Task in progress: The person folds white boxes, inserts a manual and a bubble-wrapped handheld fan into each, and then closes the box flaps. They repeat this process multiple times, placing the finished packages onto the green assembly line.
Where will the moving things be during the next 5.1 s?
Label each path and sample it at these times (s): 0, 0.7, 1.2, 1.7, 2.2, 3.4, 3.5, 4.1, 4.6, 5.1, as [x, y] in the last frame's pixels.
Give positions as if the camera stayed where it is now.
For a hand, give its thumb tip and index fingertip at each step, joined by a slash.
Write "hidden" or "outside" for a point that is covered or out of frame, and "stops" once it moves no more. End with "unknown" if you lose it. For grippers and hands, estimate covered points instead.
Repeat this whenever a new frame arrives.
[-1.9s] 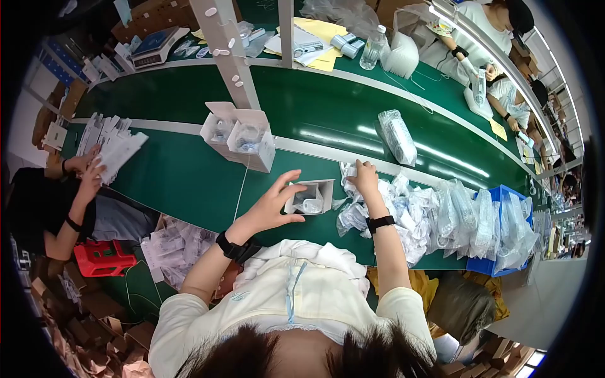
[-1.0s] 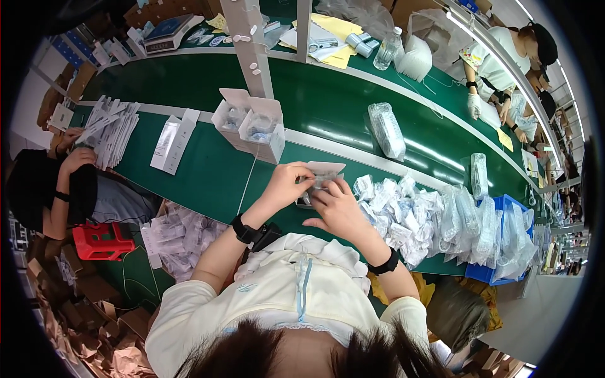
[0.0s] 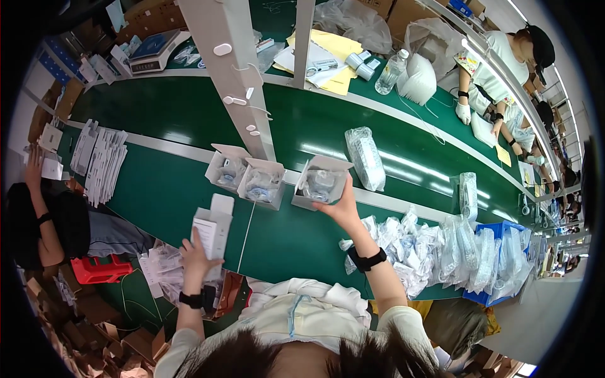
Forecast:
white carton: [321, 183] [300, 184] stops
white carton: [212, 236] [232, 261] [337, 241] [326, 249] [324, 251] [306, 246] [304, 247] [305, 240] [305, 241] [239, 214]
white carton: hidden hidden [167, 222] [167, 222] [167, 222] [167, 222] [167, 222] [167, 222] [178, 195] [222, 237]
bubble-wrapped handheld fan: [320, 187] [299, 183] [299, 183] hidden hidden hidden hidden hidden hidden hidden
bubble-wrapped handheld fan: [365, 159] [344, 155] [426, 217] [358, 227] [315, 250] [298, 245] [296, 245] hidden hidden hidden
bubble-wrapped handheld fan: [468, 197] [468, 197] [468, 197] [468, 197] [468, 197] [468, 197] [468, 197] [468, 197] [468, 197] [373, 164]
small clear accessory bag: hidden hidden hidden hidden [372, 243] hidden hidden [298, 258] [302, 247] [235, 219]
left hand: [214, 264]/[187, 227] [231, 260]/[221, 239] [334, 250]/[328, 222] [339, 245]/[314, 224] [324, 261]/[306, 243] [296, 250]/[297, 244] [296, 248]/[295, 243] [295, 240]/[291, 235] [184, 207]/[167, 188] [225, 255]/[200, 224]
right hand: [314, 206]/[337, 167] [346, 159]/[356, 137] [429, 225]/[434, 206] [350, 238]/[383, 229] [366, 225]/[373, 213] [321, 246]/[308, 239] [322, 250]/[310, 240] [307, 260]/[302, 250] [303, 261]/[322, 213] [368, 162]/[386, 146]

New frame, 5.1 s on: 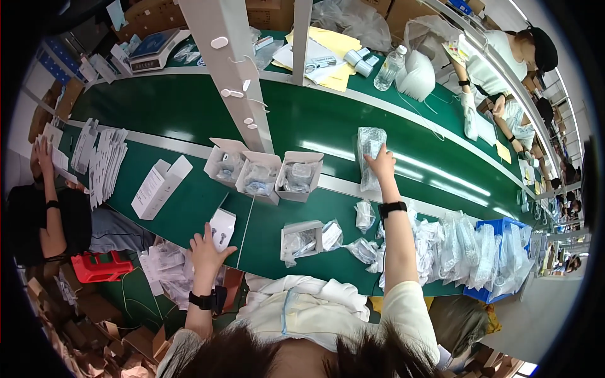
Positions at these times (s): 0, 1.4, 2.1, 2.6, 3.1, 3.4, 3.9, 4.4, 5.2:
white carton: [221, 232] [213, 240] [327, 256] [327, 250] [320, 238] [321, 238] [299, 235] [293, 234] [280, 221]
white carton: hidden hidden hidden [182, 211] [182, 211] [182, 211] [182, 211] [182, 211] [180, 191]
bubble-wrapped handheld fan: [372, 159] [264, 278] [405, 259] [378, 253] [371, 229] [360, 267] [312, 328] [286, 311] hidden
small clear accessory bag: [364, 215] [364, 215] [364, 215] hidden hidden hidden [362, 211] [313, 240] [280, 220]
left hand: [225, 250]/[200, 219] [199, 251]/[204, 224] [325, 262]/[318, 213] [317, 257]/[322, 226] [328, 241]/[315, 219] [326, 239]/[311, 219] [295, 243]/[284, 226] [282, 228]/[279, 223] [176, 208]/[160, 182]
right hand: [367, 157]/[385, 141] [266, 237]/[262, 214] [418, 245]/[417, 224] [388, 228]/[391, 208] [386, 208]/[392, 194] [341, 221]/[362, 203] [365, 207]/[369, 194] [327, 236]/[330, 227] [285, 241]/[293, 205]

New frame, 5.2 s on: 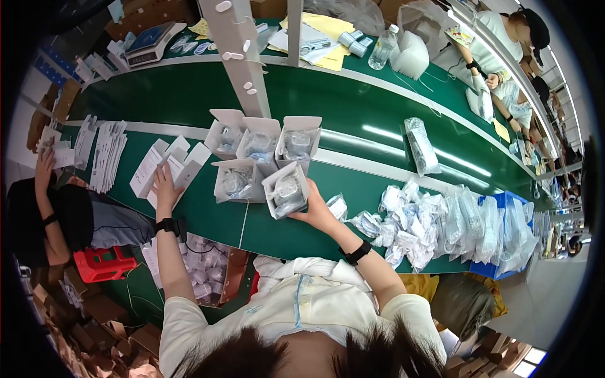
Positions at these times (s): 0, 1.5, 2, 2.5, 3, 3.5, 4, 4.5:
white carton: [184, 173] [357, 196] [356, 201] [368, 224] [335, 219] [345, 208] [344, 212] [336, 186]
bubble-wrapped handheld fan: [422, 146] [385, 140] [416, 174] [366, 237] [336, 231] [348, 220] [344, 214] [342, 192]
small clear accessory bag: hidden hidden hidden hidden hidden [393, 211] [349, 223] hidden
left hand: [180, 190]/[165, 164] [345, 227]/[345, 187] [353, 229]/[340, 194] [350, 248]/[340, 223] [326, 244]/[308, 222] [335, 218]/[330, 210] [315, 210]/[311, 205] [249, 201]/[241, 185]
right hand: [290, 215]/[297, 178] [380, 139]/[388, 120] [430, 168]/[434, 155] [384, 228]/[384, 218] [344, 207]/[342, 199] [399, 219]/[406, 210] [343, 237]/[353, 208] [327, 212]/[344, 180]

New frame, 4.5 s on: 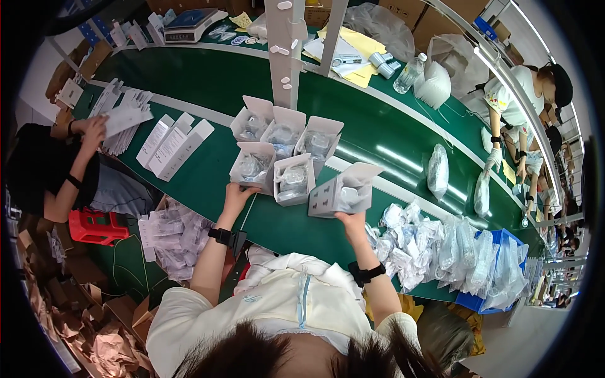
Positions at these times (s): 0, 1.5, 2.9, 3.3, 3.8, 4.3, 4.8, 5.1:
white carton: [252, 167] [226, 153] stops
white carton: [342, 192] [291, 175] stops
white carton: [186, 150] [384, 215] [351, 198] [345, 210] [345, 209] [346, 213] [327, 181] [325, 178]
bubble-wrapped handheld fan: [348, 198] [291, 177] stops
bubble-wrapped handheld fan: [438, 171] [438, 171] [353, 209] [344, 222] [345, 210] [347, 213] [327, 182] [325, 179]
small clear accessory bag: hidden hidden hidden [411, 209] [355, 224] [340, 224] [321, 194] [319, 192]
left hand: [256, 193]/[250, 177] [355, 249]/[366, 199] [341, 223]/[330, 193] [331, 230]/[335, 213] [335, 206]/[330, 202] [298, 205]/[301, 198] [186, 178]/[170, 159] [186, 182]/[160, 163]
right hand: [330, 216]/[350, 188] [378, 233]/[374, 201] [363, 220]/[367, 207] [408, 215]/[418, 204] [367, 230]/[375, 224] [336, 236]/[371, 210] [312, 207]/[338, 175] [313, 204]/[339, 171]

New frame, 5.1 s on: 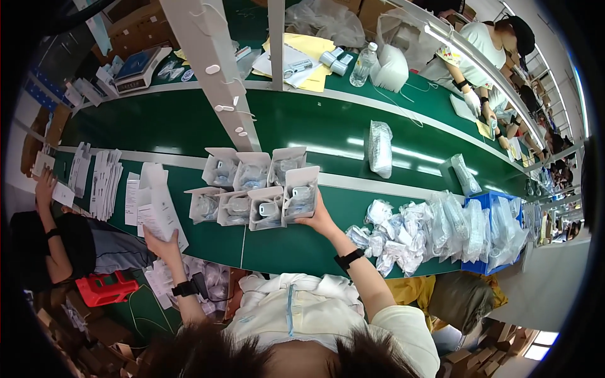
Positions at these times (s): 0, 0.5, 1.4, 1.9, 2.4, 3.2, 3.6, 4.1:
white carton: [161, 210] [370, 226] [348, 213] [341, 211] [344, 216] [344, 226] [342, 223] [324, 190]
bubble-wrapped handheld fan: [380, 148] [380, 148] [359, 146] [381, 206] [353, 219] [344, 238] [342, 228] [322, 193]
small clear accessory bag: hidden hidden hidden hidden hidden [374, 210] [372, 229] [335, 239]
left hand: [175, 234]/[146, 224] [340, 264]/[324, 235] [342, 241]/[341, 212] [346, 234]/[329, 214] [343, 244]/[331, 221] [334, 238]/[332, 231] [333, 228]/[330, 224] [267, 228]/[264, 222]
right hand: [296, 222]/[312, 184] [355, 272]/[353, 210] [358, 142]/[373, 124] [373, 207]/[403, 195] [360, 230]/[363, 215] [376, 212]/[380, 207] [384, 228]/[388, 224] [350, 247]/[356, 223]

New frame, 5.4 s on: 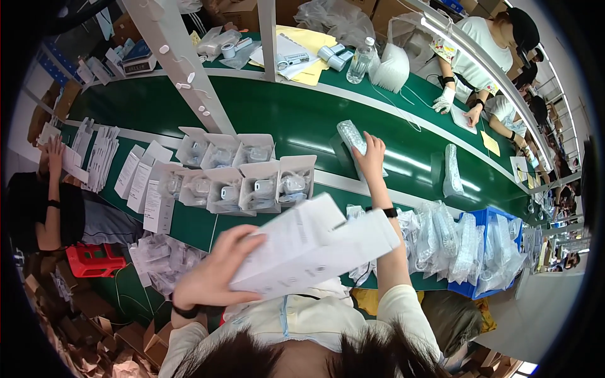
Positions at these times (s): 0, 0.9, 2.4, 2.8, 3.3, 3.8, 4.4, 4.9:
white carton: [307, 248] [321, 230] [316, 237] [327, 225] [294, 224] [299, 222] [299, 222] [228, 235]
bubble-wrapped handheld fan: [357, 146] [413, 214] [358, 220] [323, 236] [292, 232] [291, 230] [292, 227] [226, 237]
small clear accessory bag: hidden hidden hidden hidden [357, 214] [347, 229] [290, 239] [225, 247]
left hand: [254, 296]/[254, 235] [328, 229]/[335, 203] [325, 249]/[315, 216] [319, 251]/[309, 226] [287, 240]/[285, 232] [286, 223]/[282, 219] [271, 242]/[266, 215] [225, 252]/[221, 233]
right hand: [351, 153]/[364, 132] [417, 221]/[421, 206] [355, 226]/[389, 217] [339, 248]/[339, 234] [359, 214]/[365, 200] [358, 231]/[364, 222] [316, 240]/[320, 225] [255, 258]/[256, 228]

